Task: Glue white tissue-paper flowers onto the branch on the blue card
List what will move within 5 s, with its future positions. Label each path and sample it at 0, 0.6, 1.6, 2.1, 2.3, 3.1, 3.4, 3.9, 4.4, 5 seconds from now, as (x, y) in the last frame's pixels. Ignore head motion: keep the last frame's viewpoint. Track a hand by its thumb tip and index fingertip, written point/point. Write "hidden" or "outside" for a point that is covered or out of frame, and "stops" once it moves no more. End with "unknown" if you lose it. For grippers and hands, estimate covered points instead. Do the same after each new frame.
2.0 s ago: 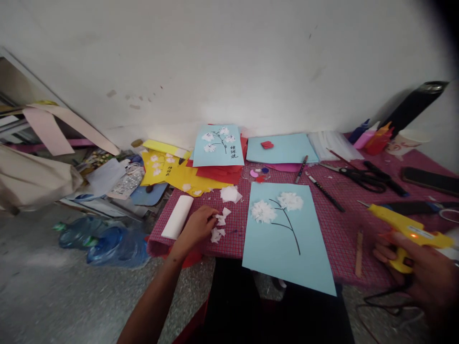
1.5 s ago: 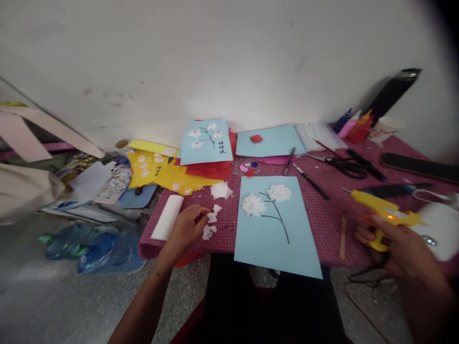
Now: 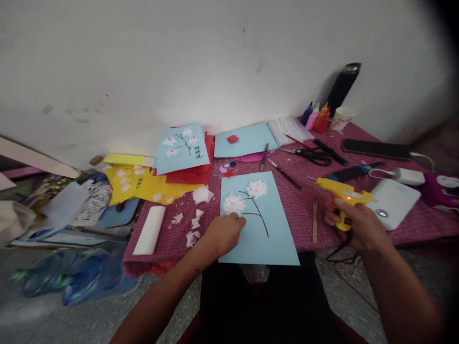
yellow hot glue gun: (341, 193) (341, 193) (341, 193) (341, 193) (341, 192) (329, 190) (323, 181) (311, 175) (302, 174) (300, 173)
left hand: (236, 227)/(239, 229) (234, 231)/(240, 230) (236, 234)/(240, 228) (243, 233)/(240, 234) (244, 232)/(240, 233) (231, 247)/(234, 238) (232, 249)/(234, 238) (235, 255)/(234, 233) (237, 254)/(234, 232) (235, 251)/(233, 232)
right hand: (334, 202)/(333, 206) (333, 201)/(333, 205) (332, 202)/(332, 204) (333, 201)/(333, 204) (333, 201)/(332, 204) (326, 203)/(325, 203) (321, 184)/(318, 191) (311, 182)/(312, 182) (302, 175)/(302, 178) (305, 174)/(309, 179)

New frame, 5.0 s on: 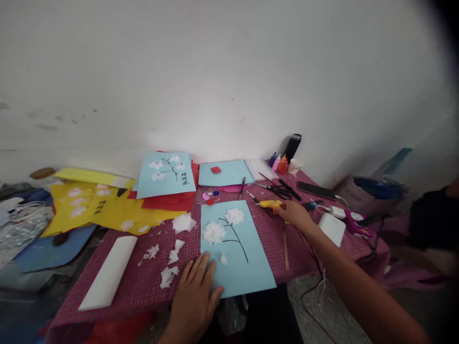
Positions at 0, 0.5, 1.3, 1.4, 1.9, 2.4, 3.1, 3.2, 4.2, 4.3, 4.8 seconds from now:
left hand: (218, 287)/(216, 264) (222, 291)/(218, 263) (167, 285)/(164, 257) (169, 278)/(168, 252) (170, 229)/(176, 227) (178, 227)/(178, 233) (178, 222)/(178, 228) (177, 220)/(178, 227) (176, 227)/(176, 235) (176, 228)/(177, 233) (182, 228)/(182, 232)
right hand: (276, 207)/(279, 211) (263, 240)/(261, 242) stops

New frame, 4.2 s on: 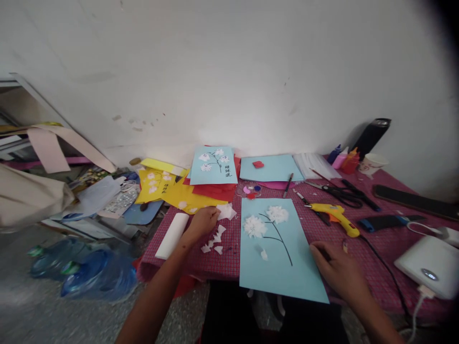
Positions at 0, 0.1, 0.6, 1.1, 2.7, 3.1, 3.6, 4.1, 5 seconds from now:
wooden pencil: (345, 247) (345, 247) (345, 247) (345, 247) hidden (269, 272) (268, 274) (269, 276) (272, 284)
white tissue-paper piece: (224, 211) (224, 211) (229, 210) (228, 210) (244, 249) (250, 254) (252, 259) (253, 263) (257, 274)
left hand: (219, 213)/(218, 220) (219, 213)/(219, 218) (224, 215)/(224, 218) (224, 213)/(222, 219) (238, 242)/(238, 245) (242, 247)/(244, 251) (244, 251)/(249, 252) (248, 263)/(249, 250) (254, 271)/(258, 261)

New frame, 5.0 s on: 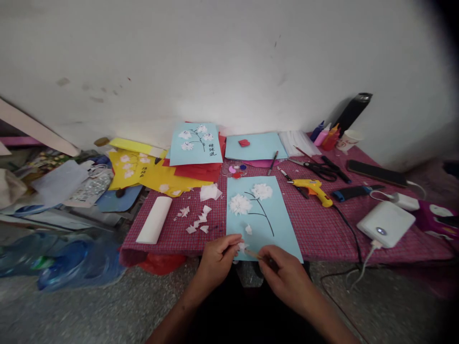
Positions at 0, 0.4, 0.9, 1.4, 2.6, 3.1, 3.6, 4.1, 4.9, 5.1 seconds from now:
wooden pencil: (255, 255) (251, 261) (250, 272) (251, 268) (298, 216) (294, 216) (294, 217) (299, 217) (287, 220) (290, 220)
white tissue-paper piece: (242, 247) (239, 255) (242, 268) (239, 265) (219, 228) stops
white tissue-paper piece: hidden hidden hidden hidden hidden (213, 191) (210, 191) (207, 193) (202, 186) (202, 185)
left hand: (239, 246)/(243, 236) (238, 254)/(243, 244) (240, 265)/(250, 260) (239, 259)/(241, 256) (202, 207)/(207, 203) (208, 198)/(211, 195) (203, 190)/(203, 193) (200, 188)/(199, 191) (201, 184)/(200, 187) (200, 182)/(200, 187)
right hand: (264, 261)/(262, 264) (264, 267)/(257, 268) (257, 278)/(256, 291) (265, 277)/(256, 274) (303, 226)/(300, 226) (301, 228)/(298, 228) (300, 228)/(297, 228) (306, 230)/(302, 228) (295, 231)/(291, 231) (298, 232)/(294, 232)

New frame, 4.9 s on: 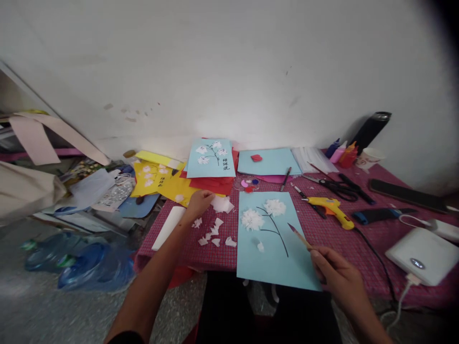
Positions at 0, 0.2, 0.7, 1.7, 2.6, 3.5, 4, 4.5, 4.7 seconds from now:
wooden pencil: (303, 240) (306, 240) (265, 252) (265, 265) (264, 281) (262, 276) (263, 280) (275, 279) (275, 279)
white tissue-paper piece: (216, 198) (216, 198) (244, 235) (249, 254) (247, 270) (245, 265) (246, 268) (249, 272) (248, 273)
left hand: (215, 196)/(213, 199) (214, 194)/(214, 199) (239, 229)/(239, 232) (249, 253)/(250, 251) (247, 279)/(250, 264) (242, 264)/(250, 262) (246, 265)/(249, 268) (247, 274)/(252, 271) (248, 273)/(250, 273)
right hand: (312, 252)/(307, 252) (315, 254)/(310, 253) (279, 267)/(273, 266) (278, 276)/(272, 278) (273, 293)/(268, 289) (278, 287)/(274, 289) (279, 292)/(273, 293) (284, 282)/(279, 278) (287, 280)/(281, 276)

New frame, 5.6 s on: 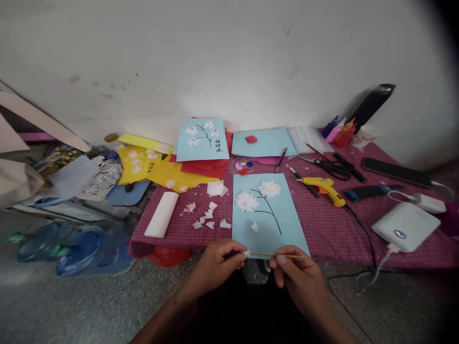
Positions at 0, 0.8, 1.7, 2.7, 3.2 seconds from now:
wooden pencil: (271, 255) (264, 259) (268, 250) (306, 221) (308, 220)
white tissue-paper piece: (246, 253) (248, 259) (247, 248) (230, 233) hidden
left hand: (246, 255)/(249, 256) (245, 263)/(253, 260) (248, 258)/(248, 246) (229, 232)/(231, 230) (220, 219)/(227, 217)
right hand: (278, 256)/(277, 256) (275, 253)/(272, 261) (279, 246)/(276, 252) (323, 223)/(322, 227) (324, 223)/(325, 223)

